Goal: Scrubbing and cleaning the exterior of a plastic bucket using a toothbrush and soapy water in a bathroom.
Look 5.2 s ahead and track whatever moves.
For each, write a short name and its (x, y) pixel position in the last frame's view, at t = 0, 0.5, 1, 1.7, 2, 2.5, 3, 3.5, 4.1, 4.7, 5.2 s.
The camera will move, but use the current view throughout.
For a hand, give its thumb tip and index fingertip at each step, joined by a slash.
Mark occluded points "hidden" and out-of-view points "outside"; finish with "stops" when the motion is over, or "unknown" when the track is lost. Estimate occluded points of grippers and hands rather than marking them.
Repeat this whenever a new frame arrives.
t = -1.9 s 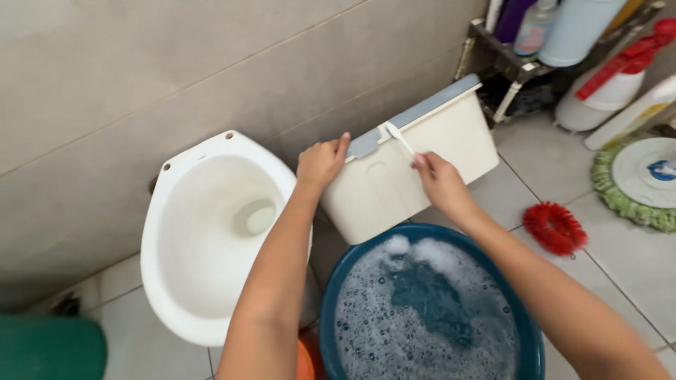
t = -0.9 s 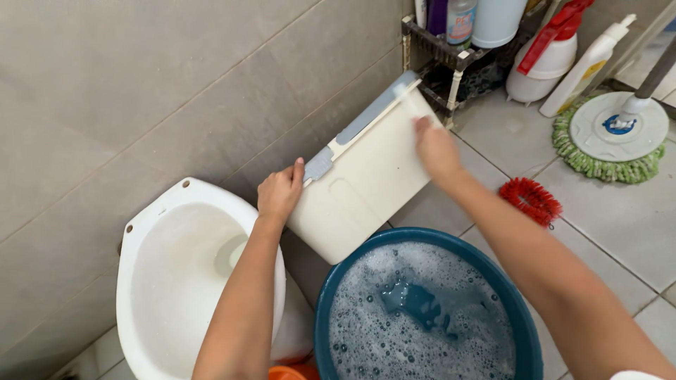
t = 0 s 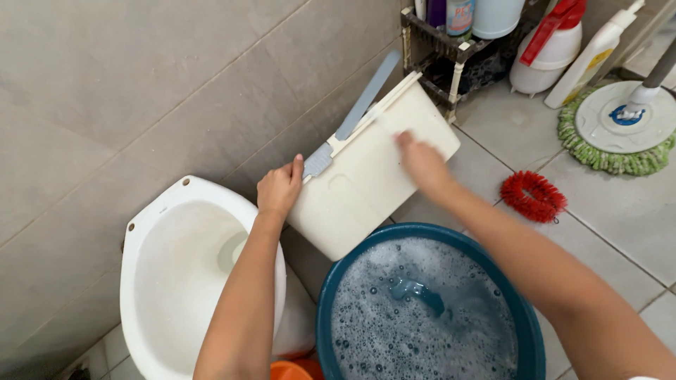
white and blue toothbrush: (395, 133) (378, 138) (360, 156) (382, 129) (343, 154) (347, 162) (350, 166) (414, 306) (320, 211) (327, 236) (351, 181)
right hand: (401, 139)/(406, 143) (380, 145)/(387, 149) (363, 157)/(372, 161) (379, 149)/(388, 154) (346, 167)/(356, 170) (349, 168)/(358, 170) (357, 177)/(366, 182) (419, 299)/(431, 305) (323, 215)/(338, 210) (331, 225)/(342, 219) (369, 195)/(364, 184)

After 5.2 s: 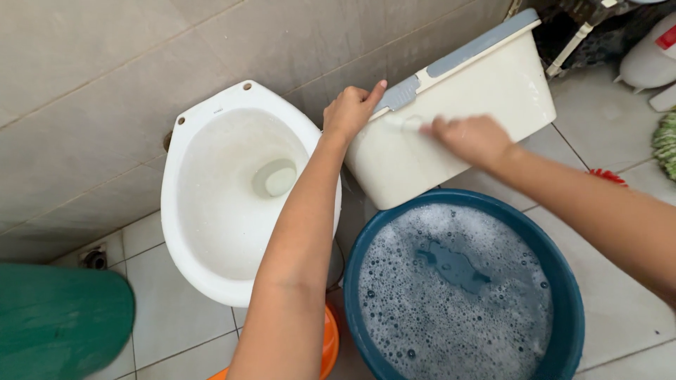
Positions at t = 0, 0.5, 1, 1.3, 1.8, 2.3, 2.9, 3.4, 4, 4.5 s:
white and blue toothbrush: (420, 128) (422, 149) (393, 187) (389, 194) (439, 136) (467, 179) (467, 177) (468, 180) (499, 170) (456, 177)
right hand: (437, 147)/(434, 135) (433, 167)/(438, 158) (400, 178)/(410, 171) (397, 184)/(408, 178) (454, 146)/(459, 139) (473, 197)/(489, 185) (480, 165)/(490, 179) (483, 166)/(492, 177) (498, 160)/(502, 177) (482, 161)/(483, 169)

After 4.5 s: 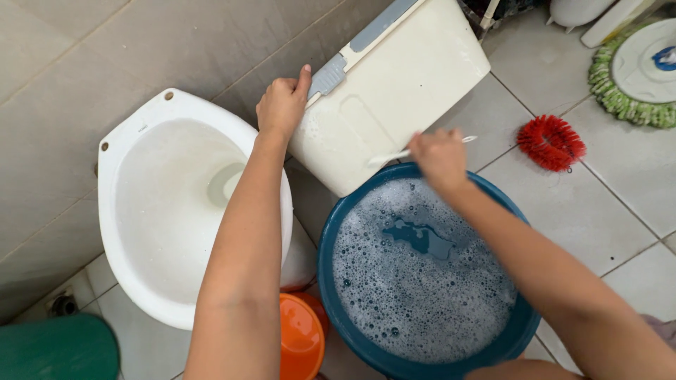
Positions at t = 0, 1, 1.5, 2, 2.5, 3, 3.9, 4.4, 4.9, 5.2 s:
white and blue toothbrush: (407, 153) (444, 128) (380, 138) (387, 99) (396, 140) (399, 165) (436, 152) (415, 147) (494, 97) (429, 231)
left hand: (308, 67)/(306, 101) (308, 66)/(306, 101) (309, 66)/(307, 95) (309, 68)/(308, 94) (307, 68)/(306, 95) (306, 67)/(306, 98) (303, 67)/(302, 93) (304, 68)/(303, 96) (304, 68)/(300, 96) (324, 77)/(299, 99)
right hand: (427, 133)/(430, 140) (448, 122)/(451, 136) (390, 112)/(404, 133) (391, 94)/(397, 105) (406, 119)/(416, 134) (412, 146)/(425, 160) (439, 144)/(446, 158) (438, 122)/(447, 141) (496, 94)/(495, 115) (435, 226)/(441, 222)

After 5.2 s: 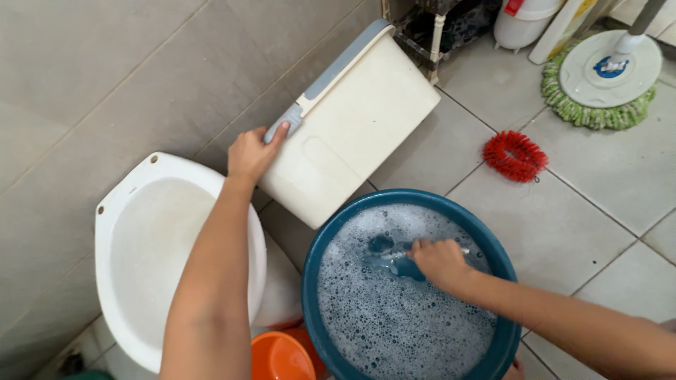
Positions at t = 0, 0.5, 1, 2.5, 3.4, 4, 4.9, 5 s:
cream plastic mop bucket with grey rim: (344, 129) (345, 127) (343, 129) (347, 135) (347, 133) (344, 133) (379, 137) (380, 137)
white and blue toothbrush: (409, 254) (445, 129) (435, 141) (361, 142) (408, 113) (457, 132) (476, 146) (488, 150)
left hand: (288, 126)/(271, 146) (293, 131)/(266, 148) (293, 132)/(265, 146) (295, 138)/(266, 154) (295, 138)/(267, 153) (294, 140)/(265, 153) (457, 92)/(432, 74) (457, 89)/(436, 71)
right hand: (413, 249)/(419, 244) (437, 147)/(438, 155) (432, 158)/(434, 163) (374, 133)/(383, 140) (401, 128)/(407, 135) (449, 145)/(456, 155) (482, 146)/(460, 157) (491, 150)/(465, 156)

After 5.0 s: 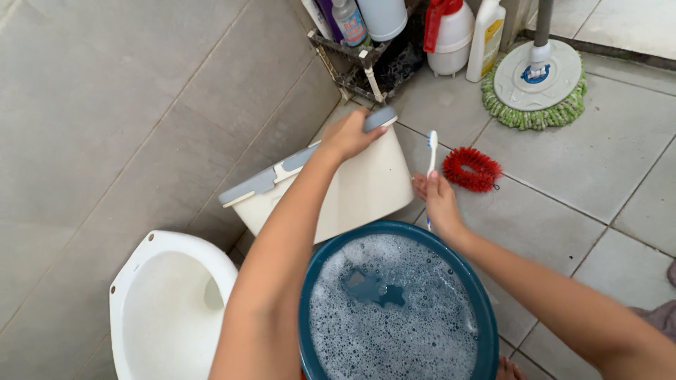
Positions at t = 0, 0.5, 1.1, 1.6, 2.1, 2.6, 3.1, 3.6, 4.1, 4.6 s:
cream plastic mop bucket with grey rim: (330, 182) (264, 170) (231, 209) (223, 219) (227, 214) (221, 214) (230, 214) (230, 208) (231, 208) (227, 216)
white and blue toothbrush: (431, 172) (395, 285) (262, 231) (234, 174) (235, 209) (267, 199) (292, 193) (273, 220) (314, 177) (251, 217)
left hand: (382, 129)/(365, 116) (198, 193)/(201, 188) (180, 234)/(197, 227) (176, 230)/(195, 218) (181, 222)/(194, 213) (197, 212)/(205, 208) (201, 212)/(203, 205) (205, 209)/(206, 205) (208, 210)/(208, 210) (208, 224)/(209, 217)
right hand: (432, 172)/(415, 181) (394, 289)/(392, 293) (266, 210)/(258, 223) (226, 181)/(262, 183) (238, 204)/(272, 198) (264, 211)/(276, 217) (286, 203)/(302, 208) (275, 226)/(294, 226) (302, 196)/(312, 201) (256, 216)/(275, 215)

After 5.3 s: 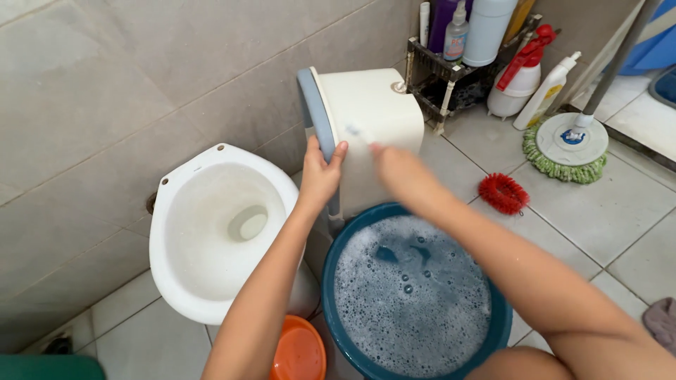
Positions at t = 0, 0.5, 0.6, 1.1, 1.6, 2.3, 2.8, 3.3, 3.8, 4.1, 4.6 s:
cream plastic mop bucket with grey rim: (363, 137) (368, 140) (367, 141) (359, 137) (354, 142) (354, 145) (359, 146) (361, 150) (357, 148) (358, 151) (350, 154)
white and blue toothbrush: (371, 145) (423, 121) (381, 152) (405, 131) (415, 158) (440, 125) (429, 135) (398, 146) (366, 111) (363, 116) (341, 144)
left hand: (347, 144)/(337, 143) (349, 144)/(337, 142) (348, 142)/(336, 141) (340, 136)/(330, 128) (326, 129)/(320, 130) (324, 167)/(319, 166) (329, 167)/(323, 168) (332, 172)/(327, 172) (311, 166)/(323, 174) (301, 167)/(320, 165) (303, 161)/(321, 155)
right hand: (386, 142)/(393, 160) (410, 131)/(413, 151) (393, 151)/(397, 168) (413, 135)/(418, 159) (419, 144)/(433, 157) (441, 122)/(449, 131) (441, 114)/(450, 132) (407, 122)/(424, 141) (365, 130)/(383, 127) (362, 127)/(378, 129) (337, 119)/(357, 126)

